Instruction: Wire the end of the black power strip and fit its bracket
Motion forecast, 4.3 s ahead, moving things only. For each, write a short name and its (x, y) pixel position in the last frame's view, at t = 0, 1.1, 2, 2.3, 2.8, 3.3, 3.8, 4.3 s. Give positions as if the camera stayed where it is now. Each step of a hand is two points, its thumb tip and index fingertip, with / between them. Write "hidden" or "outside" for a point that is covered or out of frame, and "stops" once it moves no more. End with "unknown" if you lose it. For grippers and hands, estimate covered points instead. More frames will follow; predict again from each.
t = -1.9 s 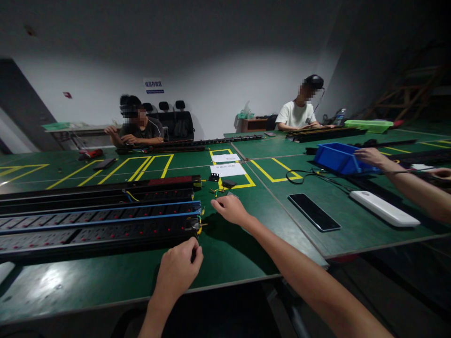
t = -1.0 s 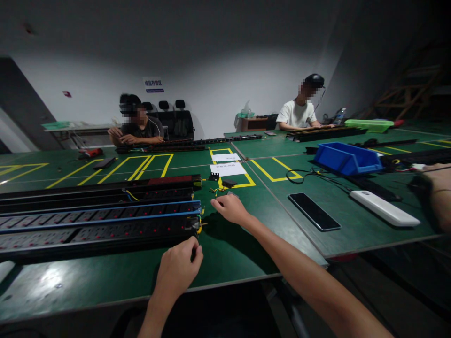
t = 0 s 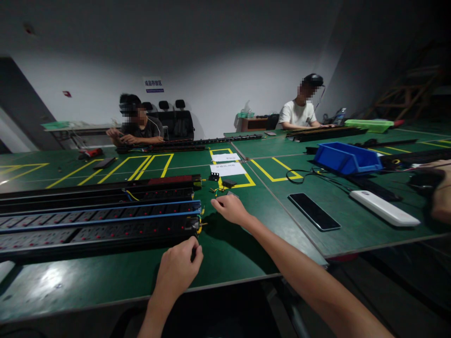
small black square bracket: hidden (230, 188) (218, 208) (218, 209) (218, 219) (240, 250) (243, 254) (244, 231)
right hand: (213, 200)/(222, 212) (224, 190)/(232, 179) (212, 200)/(215, 202) (212, 201)/(213, 202) (207, 214)/(208, 209) (227, 241)/(233, 250) (235, 235)/(236, 242) (239, 234)/(244, 215)

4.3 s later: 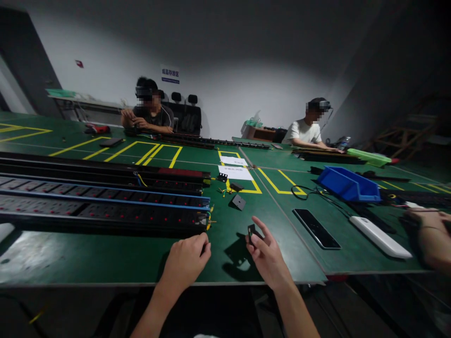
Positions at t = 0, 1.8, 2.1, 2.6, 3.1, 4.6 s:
small black square bracket: (253, 234) (266, 233) (266, 232) (266, 232) (267, 233) (231, 220)
right hand: (250, 236)/(253, 218) (273, 225)/(256, 222) (274, 224)/(257, 222) (272, 225)/(257, 221) (273, 226)/(257, 222) (225, 227)/(223, 208)

